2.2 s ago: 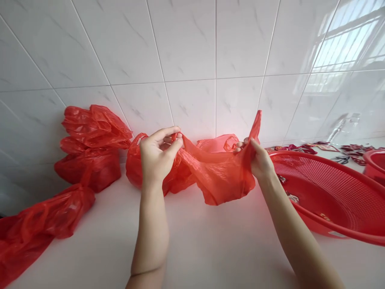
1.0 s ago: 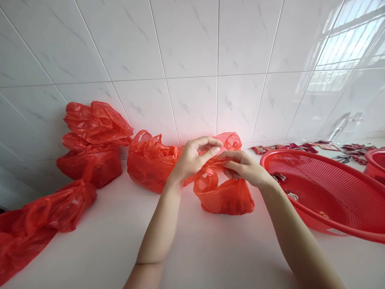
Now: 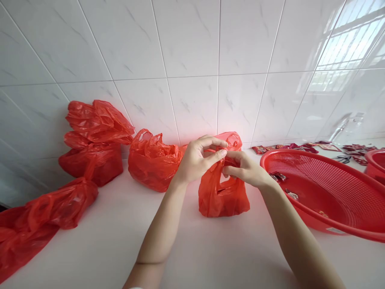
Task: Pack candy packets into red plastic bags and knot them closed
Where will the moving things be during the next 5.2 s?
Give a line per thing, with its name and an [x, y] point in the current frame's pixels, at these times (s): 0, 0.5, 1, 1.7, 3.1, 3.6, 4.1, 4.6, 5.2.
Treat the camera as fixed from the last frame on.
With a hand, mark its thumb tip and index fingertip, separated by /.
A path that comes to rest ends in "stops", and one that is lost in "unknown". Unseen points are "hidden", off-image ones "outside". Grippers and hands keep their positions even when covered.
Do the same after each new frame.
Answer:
filled red plastic bag: [223, 195] [224, 194] [229, 190] [227, 191] [226, 191] [221, 189] [221, 186] [219, 178] [232, 201]
left hand: [228, 151]/[228, 148] [217, 154]/[222, 155] [219, 158]/[220, 162] [229, 152]/[226, 150] [226, 162]/[226, 172] [221, 155]/[229, 157] [211, 154]/[211, 152] [205, 150]/[203, 149] [236, 155]/[233, 151]
right hand: [222, 169]/[221, 170] [224, 148]/[230, 168] [229, 143]/[235, 163] [226, 152]/[227, 159] [235, 163]/[228, 162] [232, 163]/[233, 158] [243, 171]/[249, 177] [247, 164]/[253, 171] [225, 155]/[230, 149]

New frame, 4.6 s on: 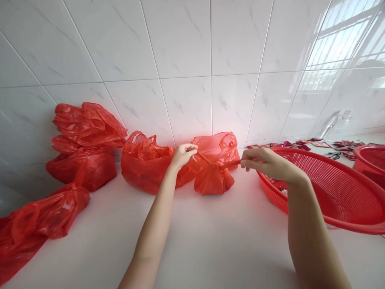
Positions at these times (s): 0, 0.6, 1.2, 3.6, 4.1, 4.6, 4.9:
filled red plastic bag: [214, 178] [227, 201] [219, 192] hidden hidden [44, 234] [44, 234]
left hand: [200, 151]/[198, 150] [229, 155]/[226, 152] [202, 134]/[198, 134] unknown
right hand: [240, 163]/[246, 171] [217, 155]/[223, 150] [204, 171]/[214, 176] [256, 156]/[247, 154] [239, 162]/[232, 156] [218, 179]/[212, 171] [224, 183]/[221, 181]

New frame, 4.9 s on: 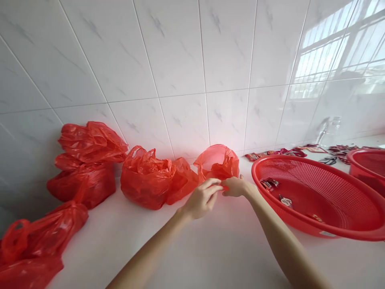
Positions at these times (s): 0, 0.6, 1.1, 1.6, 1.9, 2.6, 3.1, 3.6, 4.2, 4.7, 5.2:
red plastic bag with loop handles: [226, 168] [231, 170] [231, 166] [209, 153] [216, 155] [218, 159] [213, 155] [227, 188] [218, 197] [218, 214] [225, 215]
pale translucent red plastic bag: [215, 161] [216, 164] [216, 160] [222, 156] [214, 174] [212, 168] [210, 163] stops
left hand: [215, 191]/[224, 191] [225, 178]/[222, 175] [227, 171]/[225, 172] [199, 153]/[199, 160] [202, 162]/[208, 158] [211, 170]/[211, 158] [187, 153]/[182, 145] [220, 184]/[222, 191] [195, 214]/[211, 193] [201, 221]/[208, 207] [202, 221]/[214, 218]
right hand: [224, 194]/[221, 192] [233, 198]/[227, 191] [232, 194]/[226, 191] [226, 166]/[222, 160] [231, 146]/[218, 155] [219, 160]/[223, 142] [240, 152]/[236, 150] [228, 160]/[229, 166] [249, 176]/[247, 179] [234, 212]/[233, 217] [245, 217]/[238, 216]

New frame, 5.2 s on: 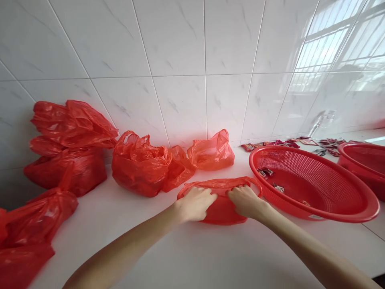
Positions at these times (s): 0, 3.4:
left hand: [199, 208]/[210, 205] [216, 207]/[220, 201]

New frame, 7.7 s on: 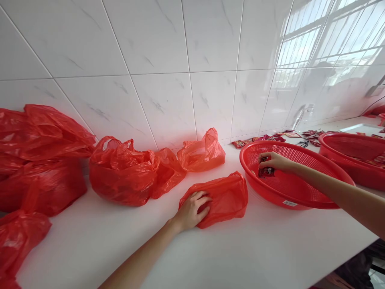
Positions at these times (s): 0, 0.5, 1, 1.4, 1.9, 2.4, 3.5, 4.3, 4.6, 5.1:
handful of candy packets: [266, 168] [263, 178] [265, 162] [235, 182] [267, 173] [261, 173] [220, 196] stops
left hand: [209, 207]/[213, 202] [209, 206]/[213, 202] [208, 206]/[213, 201] [210, 209]/[214, 202] [209, 208]/[213, 202] [209, 207]/[213, 202] [208, 206]/[211, 197] [213, 199]/[213, 188] [208, 193]/[212, 192] [219, 204]/[220, 198]
right hand: [257, 168]/[259, 165] [259, 184]/[256, 183] [254, 159]/[255, 158] [223, 182]/[219, 177] [261, 176]/[259, 174] [247, 175]/[252, 174] [211, 190]/[212, 188] [217, 183]/[216, 179] [214, 182]/[211, 182] [215, 179]/[213, 184]

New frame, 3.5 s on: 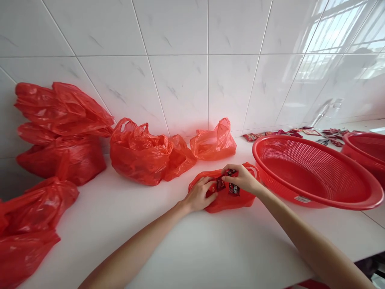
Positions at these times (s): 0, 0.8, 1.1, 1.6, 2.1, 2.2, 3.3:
left hand: [217, 193]/[220, 185] [222, 186]/[223, 176] [218, 180]/[221, 180] [228, 192]/[229, 186] [222, 184]/[222, 183] [224, 186]/[225, 183] [223, 179]/[226, 180]
right hand: [221, 177]/[222, 176] [228, 172]/[226, 168] [225, 170]/[222, 170] [226, 167]/[223, 172] [233, 163]/[227, 168] [233, 163]/[227, 166] [229, 167]/[225, 170]

